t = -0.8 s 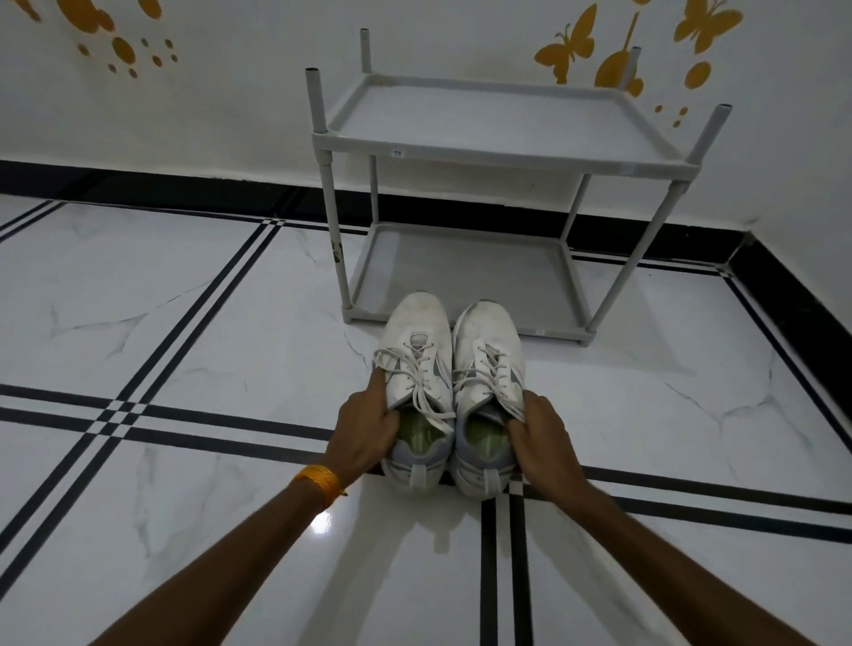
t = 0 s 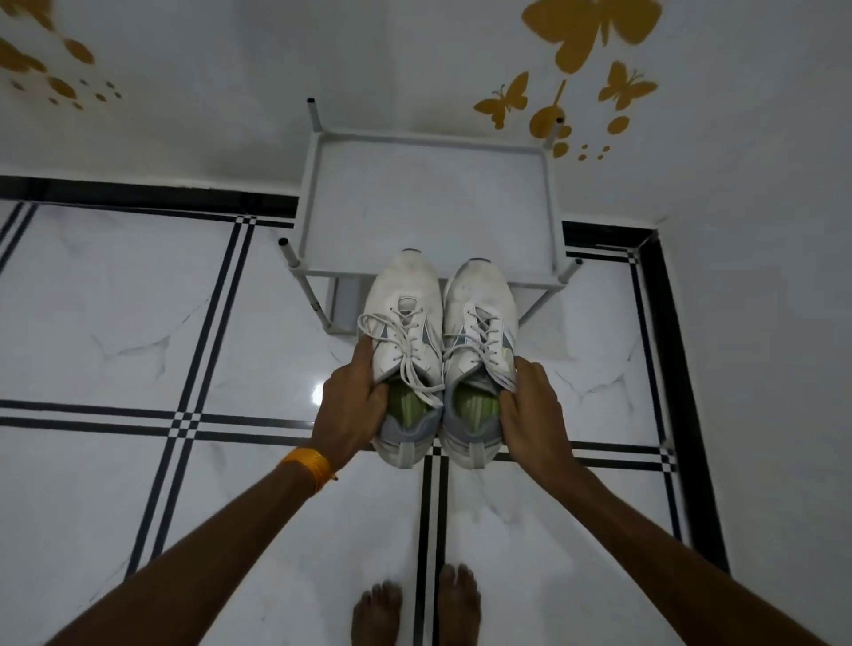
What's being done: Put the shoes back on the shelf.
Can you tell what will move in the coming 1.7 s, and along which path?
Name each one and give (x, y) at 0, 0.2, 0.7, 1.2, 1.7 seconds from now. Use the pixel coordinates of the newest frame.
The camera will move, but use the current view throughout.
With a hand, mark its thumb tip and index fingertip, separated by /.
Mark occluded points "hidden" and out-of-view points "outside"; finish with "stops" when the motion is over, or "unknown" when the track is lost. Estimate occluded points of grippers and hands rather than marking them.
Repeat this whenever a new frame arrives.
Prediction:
white sneaker: (406, 357) (420, 272) (411, 149) (418, 174) (428, 123)
white sneaker: (477, 362) (507, 283) (475, 161) (470, 181) (482, 127)
left hand: (386, 371)/(378, 325) (391, 300)/(383, 242) (388, 186)/(380, 140) (399, 201)/(392, 173) (425, 87)/(394, 65)
right hand: (508, 387)/(502, 367) (540, 319)/(536, 294) (503, 196)/(502, 182) (492, 212)/(491, 199) (504, 95)/(530, 71)

